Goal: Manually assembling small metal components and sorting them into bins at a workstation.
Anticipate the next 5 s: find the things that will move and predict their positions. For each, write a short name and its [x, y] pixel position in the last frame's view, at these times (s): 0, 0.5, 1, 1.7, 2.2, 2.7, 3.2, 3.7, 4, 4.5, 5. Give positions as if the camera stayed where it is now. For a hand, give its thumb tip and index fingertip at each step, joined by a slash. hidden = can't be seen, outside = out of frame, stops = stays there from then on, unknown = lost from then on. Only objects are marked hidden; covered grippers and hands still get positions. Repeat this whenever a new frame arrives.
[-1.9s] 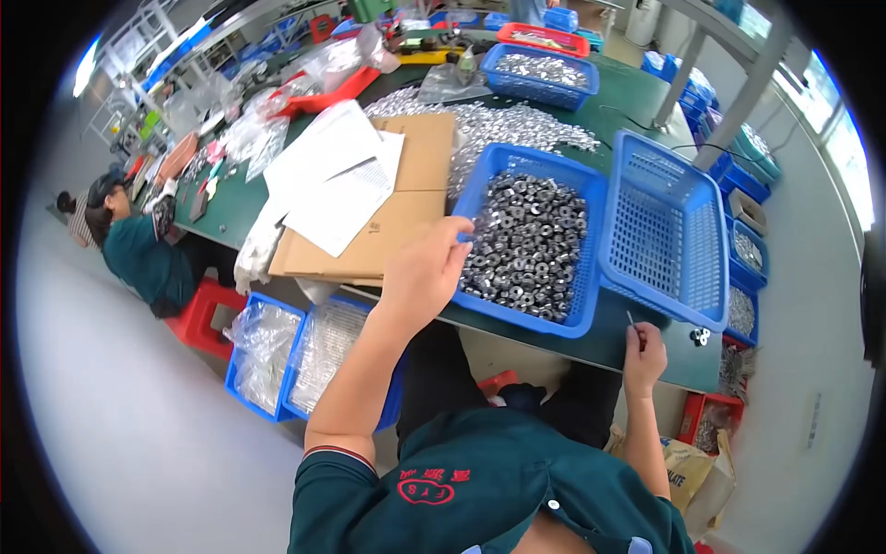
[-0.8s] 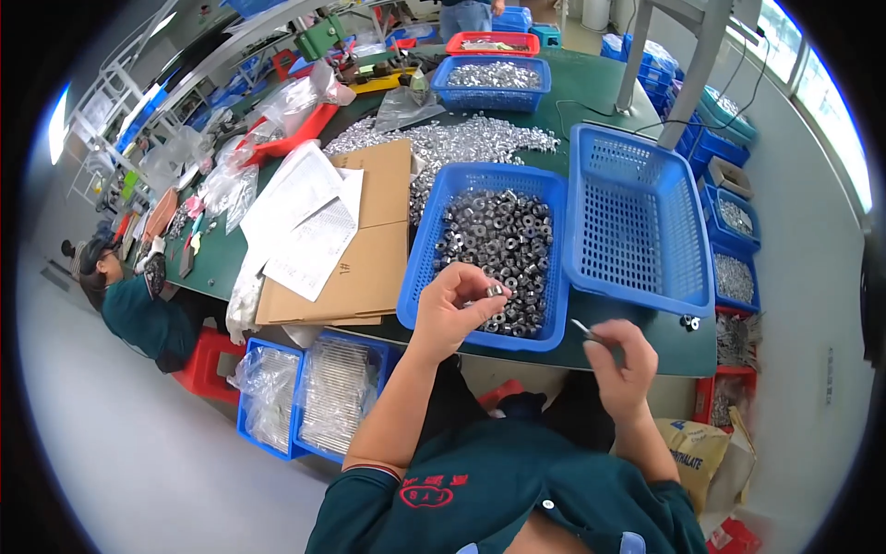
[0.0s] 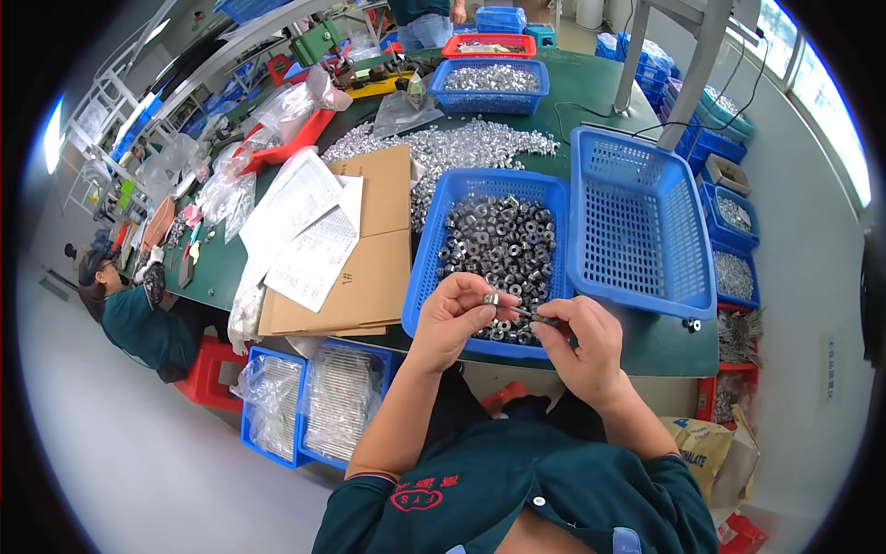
small dark-handled screwdriver: [543, 319] [545, 321] [542, 322] [541, 323] [539, 324] [598, 360] [589, 365] [590, 350] [573, 317] [543, 327] [538, 337]
shiny metal collar: [491, 298] [507, 309] [507, 316] [514, 321] [518, 321] [604, 263] [619, 236] [633, 209] stops
shiny metal collar: hidden hidden hidden hidden hidden hidden hidden [521, 281] [510, 289] [507, 322] [507, 328]
left hand: [491, 310]/[488, 291] [509, 320]/[505, 301] [509, 329]/[504, 314] [520, 328]/[513, 314] [517, 327]/[515, 316] [598, 265]/[599, 261] [520, 290]/[518, 285] [514, 284]/[521, 272] [495, 296]/[511, 273] [491, 320]/[496, 304] [495, 330]/[500, 314]
right hand: [541, 323]/[547, 313] [541, 322]/[546, 312] [537, 325]/[549, 320] [537, 323]/[551, 320] [536, 326]/[545, 319] [585, 355]/[601, 359] [577, 361]/[593, 362] [572, 350]/[586, 347] [565, 320]/[571, 308] [538, 332]/[543, 319] [541, 341]/[549, 332]

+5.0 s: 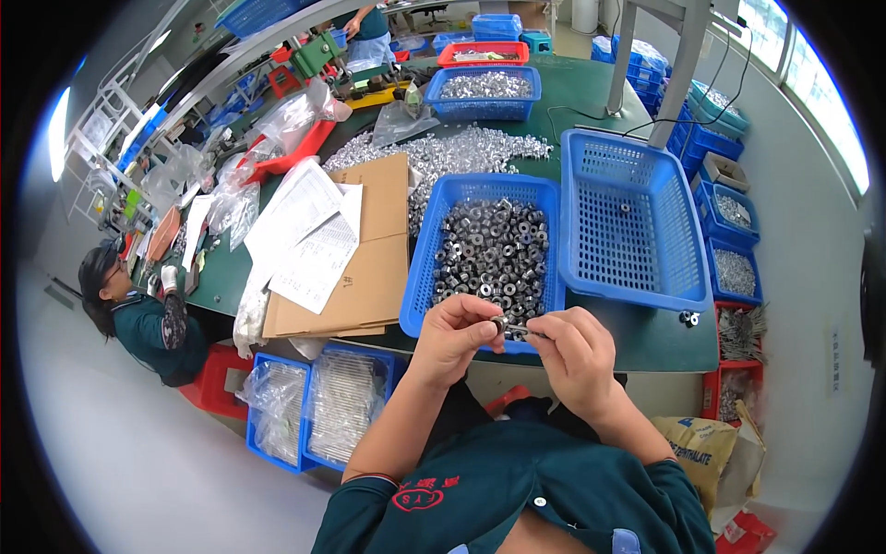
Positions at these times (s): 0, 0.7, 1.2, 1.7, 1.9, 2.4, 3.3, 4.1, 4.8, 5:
small dark-handled screwdriver: [529, 331] [540, 346] [551, 342] [544, 346] [561, 336] [616, 356] [576, 363] [553, 322] [554, 341] [552, 346]
shiny metal collar: [498, 323] [506, 338] [517, 342] [528, 343] [542, 332] [585, 303] [635, 265] stops
shiny metal collar: hidden hidden hidden hidden hidden hidden hidden [510, 307] [518, 339] [519, 342]
left hand: [488, 327]/[493, 312] [501, 348]/[495, 334] [511, 349]/[506, 325] [518, 354]/[531, 329] [528, 341]/[539, 317] [597, 269]/[604, 270] [494, 268]/[492, 258] [507, 320]/[507, 295] [512, 352]/[517, 328] [521, 358]/[525, 331]
right hand: [532, 336]/[539, 325] [529, 347]/[543, 346] [540, 343]/[555, 340] [548, 354]/[555, 349] [556, 338]/[570, 335] [607, 352]/[617, 357] [566, 368]/[566, 355] [559, 328]/[555, 312] [558, 347]/[553, 332] [555, 351]/[550, 336]

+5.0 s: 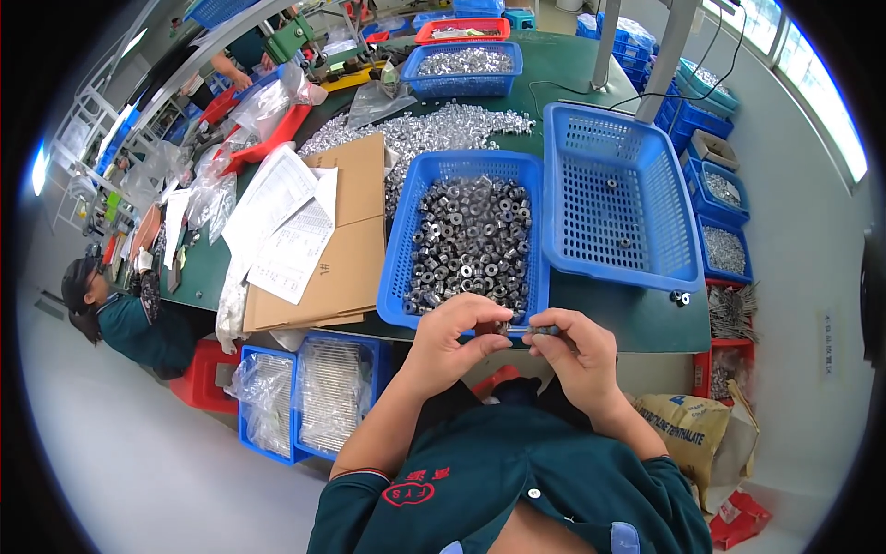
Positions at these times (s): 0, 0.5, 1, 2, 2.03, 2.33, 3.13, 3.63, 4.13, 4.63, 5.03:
small dark-handled screwdriver: [537, 330] [539, 331] [536, 338] [606, 323] [608, 324] [612, 338] [577, 353] [547, 322] [518, 328] [511, 339] [511, 348]
shiny metal collar: [501, 327] [500, 339] [500, 338] hidden hidden hidden [582, 242] stops
shiny metal collar: hidden hidden hidden hidden hidden hidden hidden [462, 284] [480, 322] stops
left hand: [504, 343]/[507, 314] [508, 351]/[506, 328] [506, 354]/[498, 327] [604, 249]/[599, 234] [602, 247]/[600, 237] [588, 251]/[591, 246] [471, 287]/[471, 268] [467, 298]/[463, 274] [477, 335]/[477, 313] stops
right hand: [540, 335]/[534, 320] [535, 331]/[533, 326] [530, 339]/[535, 335] [616, 318]/[614, 323] [615, 324]/[613, 328] [616, 337]/[614, 339] [569, 354]/[573, 351] [538, 327]/[545, 316] [513, 333]/[520, 319] [505, 341]/[514, 331] [505, 347]/[517, 342]

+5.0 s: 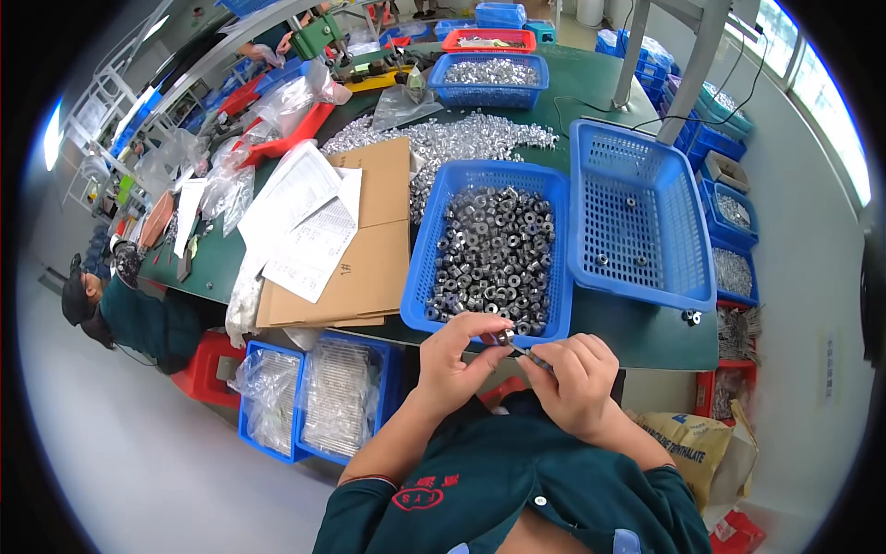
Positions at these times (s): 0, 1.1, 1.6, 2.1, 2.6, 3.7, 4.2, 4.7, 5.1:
small dark-handled screwdriver: [534, 359] [556, 356] [585, 351] [590, 360] [575, 360] [550, 345] [548, 343] [550, 344] [541, 352]
shiny metal collar: [505, 337] [542, 364] [633, 269] [617, 264] stops
left hand: [504, 349]/[504, 324] [507, 371]/[519, 337] [602, 277]/[609, 263] [558, 226]/[555, 219] [493, 306]/[501, 299] [511, 342]/[515, 327] [513, 349]/[515, 330] [513, 344]/[515, 328] [513, 344]/[522, 332]
right hand: [528, 358]/[541, 353] [547, 367]/[559, 355] [589, 346]/[589, 356] [589, 358]/[590, 367] [571, 358]/[576, 366] [540, 347]/[554, 343] [534, 348]/[549, 343] [536, 347]/[551, 349] [536, 352]/[549, 351]

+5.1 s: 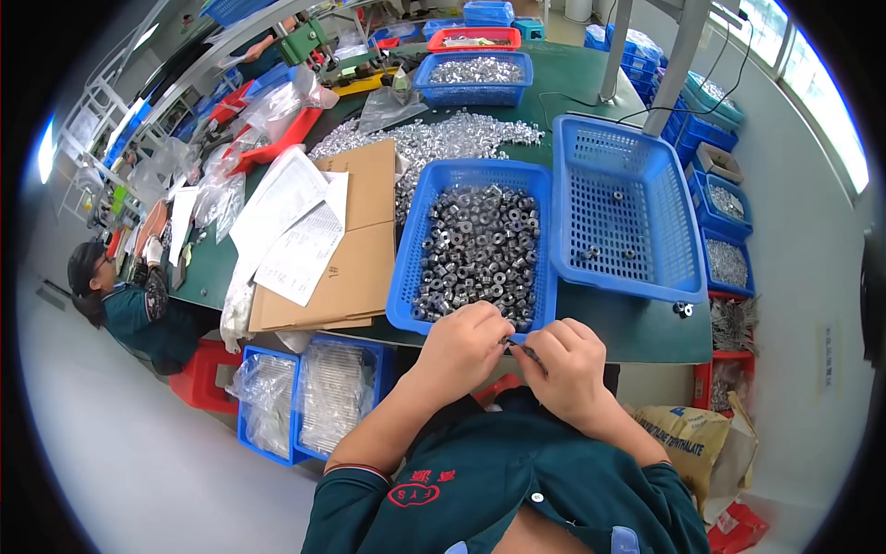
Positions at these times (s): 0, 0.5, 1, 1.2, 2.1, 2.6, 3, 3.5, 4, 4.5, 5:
small dark-handled screwdriver: [526, 349] [583, 342] [587, 354] [575, 357] [576, 357] [574, 360] [570, 358] [557, 345] [533, 331] [538, 339] [546, 336]
shiny metal collar: [505, 341] [582, 255] [591, 257] stops
shiny metal collar: hidden hidden hidden hidden hidden hidden [498, 278] [490, 296] [496, 319] [501, 328] [500, 332]
left hand: [499, 341]/[507, 330] [575, 261]/[577, 251] [517, 241]/[515, 237] [480, 298]/[479, 287] [490, 301]/[485, 290] [487, 299]/[490, 291] [492, 291]/[487, 282] [482, 303]/[484, 282] [487, 323]/[488, 306] [493, 338]/[494, 319] [491, 339]/[490, 316]
right hand: [522, 349]/[534, 348] [570, 342]/[584, 340] [575, 352]/[589, 352] [564, 357]/[579, 354] [562, 358]/[575, 356] [559, 361]/[572, 359] [555, 360]/[569, 356] [544, 346]/[558, 341] [526, 331]/[535, 321] [525, 340]/[539, 339] [535, 339]/[545, 338]

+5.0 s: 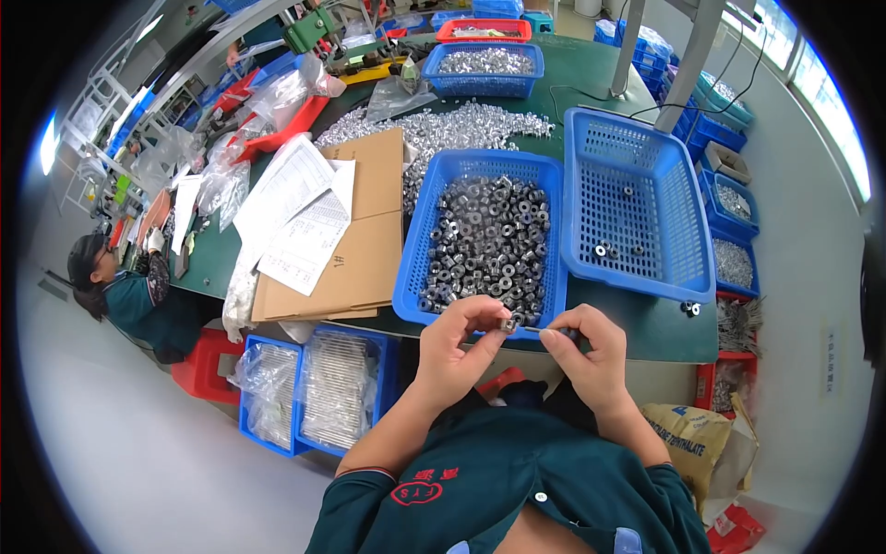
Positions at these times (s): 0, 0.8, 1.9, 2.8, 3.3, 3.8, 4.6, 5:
small dark-handled screwdriver: [555, 331] [593, 324] [577, 360] [568, 330] [544, 324] [540, 324] [551, 330] [547, 334]
shiny metal collar: [508, 325] [539, 304] [600, 242] stops
shiny metal collar: hidden hidden hidden [500, 299] [507, 318] [503, 318] [509, 320] [514, 326]
left hand: [500, 332]/[498, 308] [530, 307]/[551, 269] [511, 305]/[502, 294] [491, 305]/[498, 285] [496, 318]/[504, 301] [498, 321]/[504, 300] [494, 321]/[501, 306] [506, 330]/[502, 312]
right hand: [544, 333]/[554, 333] [574, 329]/[583, 317] [564, 366]/[568, 356] [561, 337]/[563, 318] [539, 328]/[543, 314] [527, 328]/[545, 324] [542, 331]/[553, 325] [539, 336]/[554, 329]

